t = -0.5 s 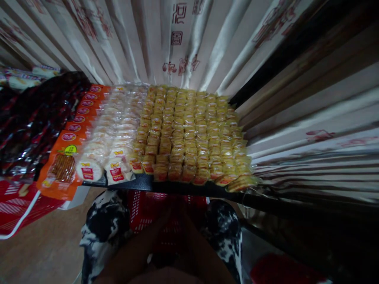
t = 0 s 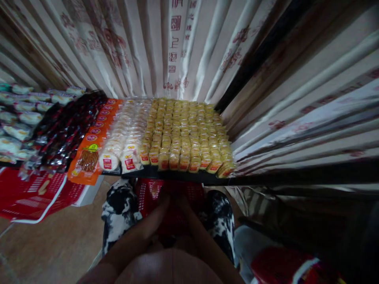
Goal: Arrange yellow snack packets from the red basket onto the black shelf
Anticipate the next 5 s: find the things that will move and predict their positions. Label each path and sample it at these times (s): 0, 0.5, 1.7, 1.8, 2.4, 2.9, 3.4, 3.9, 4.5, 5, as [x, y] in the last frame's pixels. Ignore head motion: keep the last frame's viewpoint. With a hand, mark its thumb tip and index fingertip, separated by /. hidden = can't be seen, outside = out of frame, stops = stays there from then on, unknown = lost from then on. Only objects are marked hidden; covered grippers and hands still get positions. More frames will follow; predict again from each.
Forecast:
yellow snack packet: hidden hidden [147, 174] [145, 170] [149, 162] [153, 161] stops

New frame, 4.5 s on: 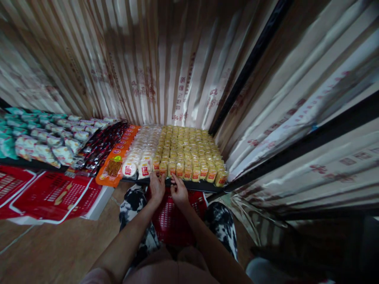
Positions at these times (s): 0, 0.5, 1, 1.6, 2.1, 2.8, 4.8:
left hand: [163, 174]/[160, 172] [166, 174]/[161, 170] [160, 172]/[155, 169] [160, 170]/[155, 164] [162, 172]/[152, 164] [158, 172]/[152, 164] [222, 184]/[223, 180]
right hand: [173, 186]/[171, 173] [174, 187]/[171, 173] [172, 186]/[170, 173] [172, 186]/[170, 174] [173, 185]/[172, 175] [175, 188]/[173, 176] [216, 200]/[219, 192]

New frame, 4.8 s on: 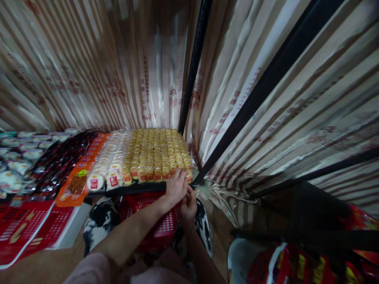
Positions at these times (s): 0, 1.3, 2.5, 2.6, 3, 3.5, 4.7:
left hand: [186, 179]/[188, 174] [130, 176]/[131, 169] [132, 179]/[131, 174] [132, 179]/[132, 174] [133, 180]/[134, 174] [135, 182]/[132, 175] [141, 184]/[135, 175]
right hand: [184, 194]/[187, 186] [143, 188]/[140, 176] [145, 188]/[142, 177] [145, 188]/[142, 177] [144, 187]/[141, 177] [156, 187]/[155, 176] [126, 160]/[130, 152]

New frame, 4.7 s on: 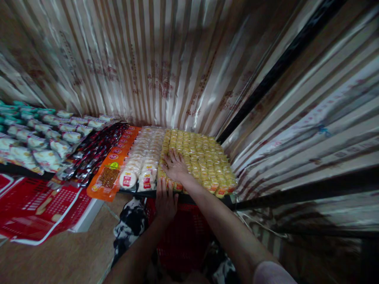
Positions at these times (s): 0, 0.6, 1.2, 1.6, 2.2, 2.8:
left hand: [175, 194]/[170, 182] [175, 192]/[171, 181] [170, 193]/[169, 181] [170, 193]/[168, 181] [192, 204]/[204, 199] [198, 203]/[205, 198]
right hand: [162, 164]/[165, 155] [163, 159]/[168, 150] [194, 196]/[189, 194] [201, 210]/[194, 206] [210, 224]/[202, 219] [206, 176]/[200, 167]

